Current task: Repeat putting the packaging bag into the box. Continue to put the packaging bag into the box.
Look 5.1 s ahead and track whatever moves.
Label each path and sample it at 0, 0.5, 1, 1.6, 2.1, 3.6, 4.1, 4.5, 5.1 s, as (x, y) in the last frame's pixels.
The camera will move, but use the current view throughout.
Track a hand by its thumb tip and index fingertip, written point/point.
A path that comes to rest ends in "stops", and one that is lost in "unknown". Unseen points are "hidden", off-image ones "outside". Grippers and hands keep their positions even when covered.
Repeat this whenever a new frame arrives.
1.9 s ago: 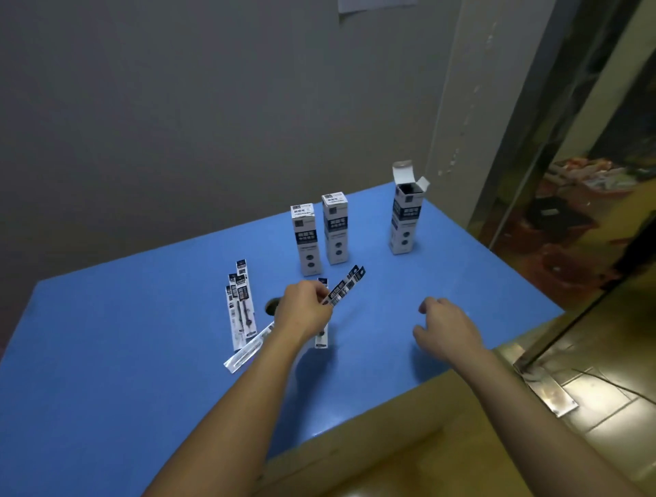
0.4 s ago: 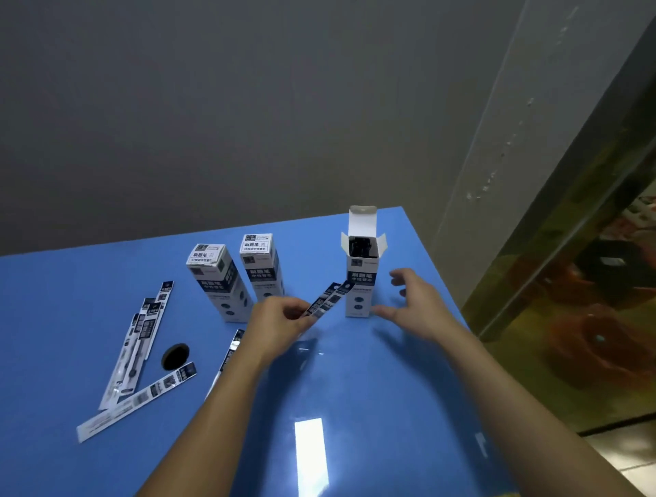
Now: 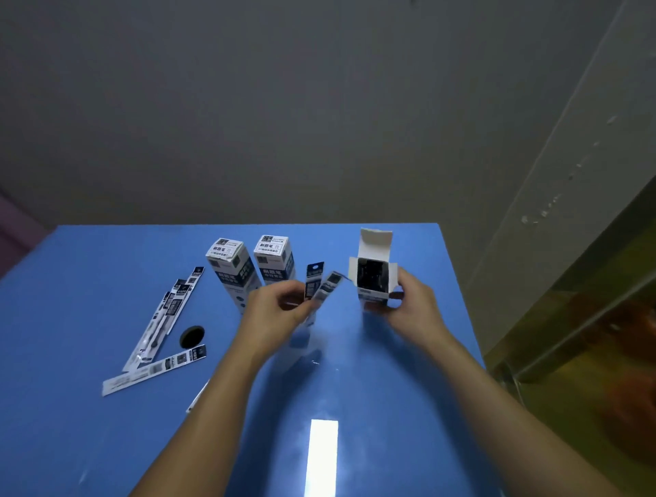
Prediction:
open white and black carton: (374, 279) (398, 271) (390, 272) (385, 275) (381, 278) (372, 288) (366, 296) stops
pair of pen refill packets: (318, 292) (309, 229) (364, 220) (386, 251) (376, 260) hidden hidden hidden hidden
left hand: (317, 302)/(314, 302) (327, 256)/(320, 236) (373, 244)/(371, 224) (383, 264)/(385, 242) (381, 267)/(380, 245) (260, 323)/(262, 309) (178, 421)/(180, 405) (83, 463)/(92, 441) outside
right hand: (367, 307)/(374, 283) (394, 296)/(400, 269) (386, 297)/(391, 267) (380, 299)/(385, 272) (377, 306)/(381, 272) (366, 311)/(377, 290) (357, 358)/(352, 342) (266, 368)/(262, 350) (164, 387)/(156, 354)

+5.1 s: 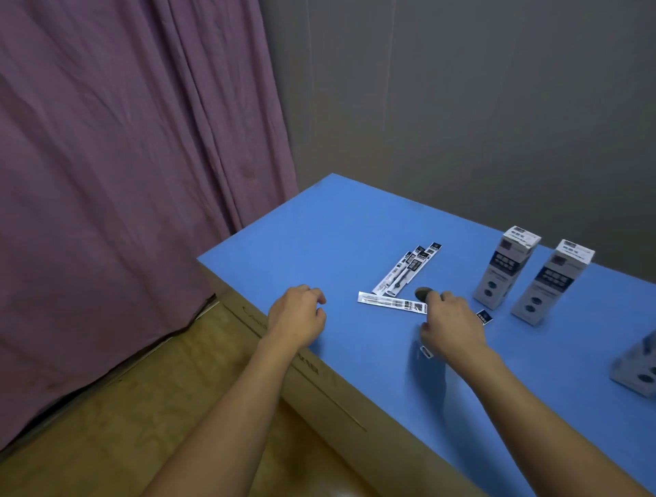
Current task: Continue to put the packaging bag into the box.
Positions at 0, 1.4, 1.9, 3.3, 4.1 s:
pair of pen refill packets: (396, 273) (404, 262) (390, 258) (401, 258) (541, 343)
left hand: (317, 303)/(322, 295) (400, 265)/(393, 257) (382, 262)/(373, 258) (377, 258)/(388, 256) (495, 327)/(520, 334)
right hand: (432, 320)/(428, 293) (428, 284)/(432, 273) (425, 279)/(430, 270) (441, 315)/(457, 309) (616, 465)/(639, 462)

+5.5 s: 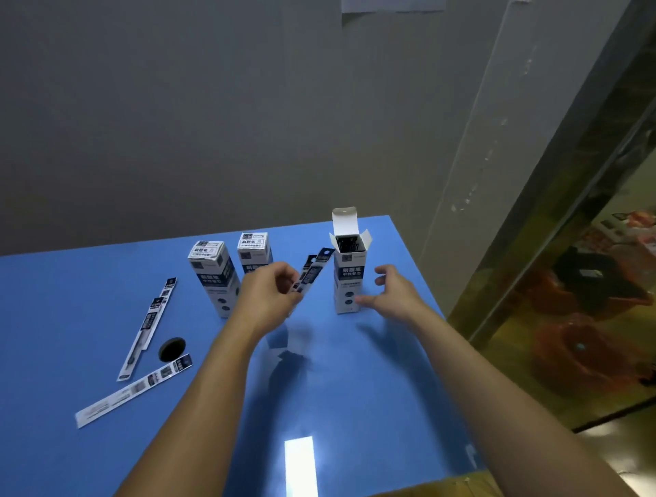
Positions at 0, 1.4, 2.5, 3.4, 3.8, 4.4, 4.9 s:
open white and black carton: (350, 268) (358, 248) (350, 261) (352, 272) stops
pair of pen refill packets: (310, 273) (361, 222) (358, 241) (358, 255) (358, 254) (358, 256) hidden
left hand: (296, 295)/(295, 287) (363, 234)/(360, 225) (357, 244)/(358, 237) (352, 256)/(355, 251) (348, 254)/(352, 248) (350, 259)/(361, 245) (347, 246)/(353, 238)
right hand: (354, 297)/(376, 268) (361, 265)/(361, 239) (355, 283)/(353, 256) (359, 297)/(358, 271) (357, 296)/(355, 270) (356, 297)/(355, 272) (362, 294)/(360, 270)

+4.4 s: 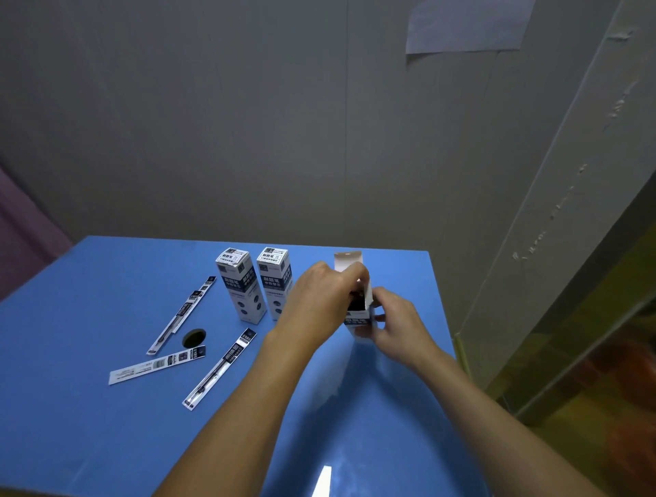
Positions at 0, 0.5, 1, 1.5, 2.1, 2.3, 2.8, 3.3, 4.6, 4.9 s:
open white and black carton: (359, 305) (361, 304) (360, 308) (382, 291) (375, 299) stops
pair of pen refill packets: (182, 314) (182, 314) (182, 314) (182, 314) (182, 314) (182, 314) (182, 314) (182, 314) (184, 307) (163, 312)
left hand: (349, 288)/(362, 277) (347, 276)/(353, 269) (348, 278)/(353, 271) (323, 278)/(327, 275) (248, 356)/(250, 347) (211, 372)/(213, 362) (69, 433)/(77, 420) (29, 408)/(40, 398) (185, 313)/(177, 313) (174, 311)/(154, 311)
right hand: (356, 328)/(359, 303) (363, 327)/(365, 302) (361, 328)/(365, 305) (378, 310)/(387, 289) (387, 355)/(389, 355) (344, 355)/(344, 348) (223, 372)/(223, 360) (177, 367)/(176, 345) (204, 322)/(210, 310) (196, 323)/(202, 312)

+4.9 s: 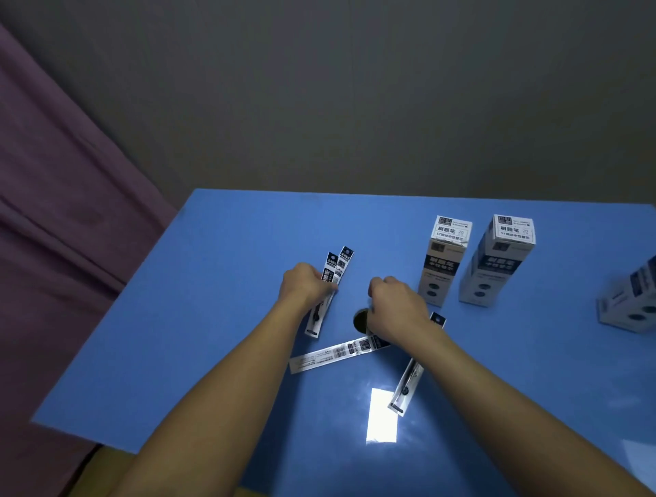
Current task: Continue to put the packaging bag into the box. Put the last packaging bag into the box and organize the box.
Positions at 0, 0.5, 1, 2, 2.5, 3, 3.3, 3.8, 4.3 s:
open white and black carton: (632, 299) (632, 299) (632, 299) (632, 299) (632, 299) (632, 299) (632, 299) outside outside
pair of pen refill packets: (328, 289) (305, 299) (309, 298) (524, 400) (620, 425) (639, 327) (629, 290) outside outside
left hand: (337, 287)/(320, 290) (316, 301)/(298, 298) (305, 314)/(292, 314) (510, 413)/(496, 412) (594, 428)/(603, 426) (618, 336)/(623, 343) (621, 296)/(631, 294) outside outside
right hand: (378, 306)/(376, 291) (363, 316)/(365, 304) (365, 343)/(373, 328) outside outside outside outside outside outside

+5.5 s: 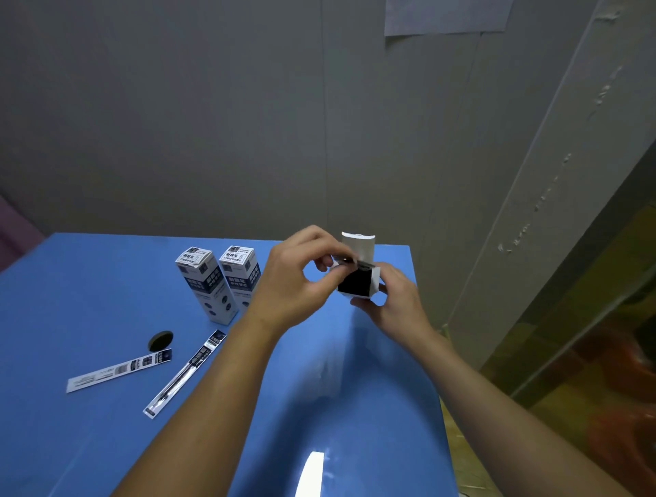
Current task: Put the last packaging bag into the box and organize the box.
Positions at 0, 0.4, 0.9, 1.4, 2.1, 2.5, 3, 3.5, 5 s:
open white and black carton: (359, 279) (355, 282) (353, 285) (347, 288) (363, 292) stops
single white pen refill packet: (120, 370) (120, 370) (120, 370) (120, 370) (120, 370) (120, 370) (120, 370) (120, 370) (164, 355)
left hand: (347, 262)/(350, 254) (347, 275)/(356, 262) (349, 282)/(356, 262) (341, 282)/(338, 271) (312, 282)/(316, 272) (242, 356)/(243, 342) (154, 423)/(155, 406) outside/(5, 457) (147, 363)/(148, 359)
right hand: (353, 300)/(361, 274) (352, 308)/(359, 282) (352, 312)/(357, 285) (348, 316)/(352, 286) (360, 312)/(369, 293) (364, 313)/(384, 292) (322, 370)/(321, 351) (199, 382)/(198, 364) (206, 338)/(213, 319)

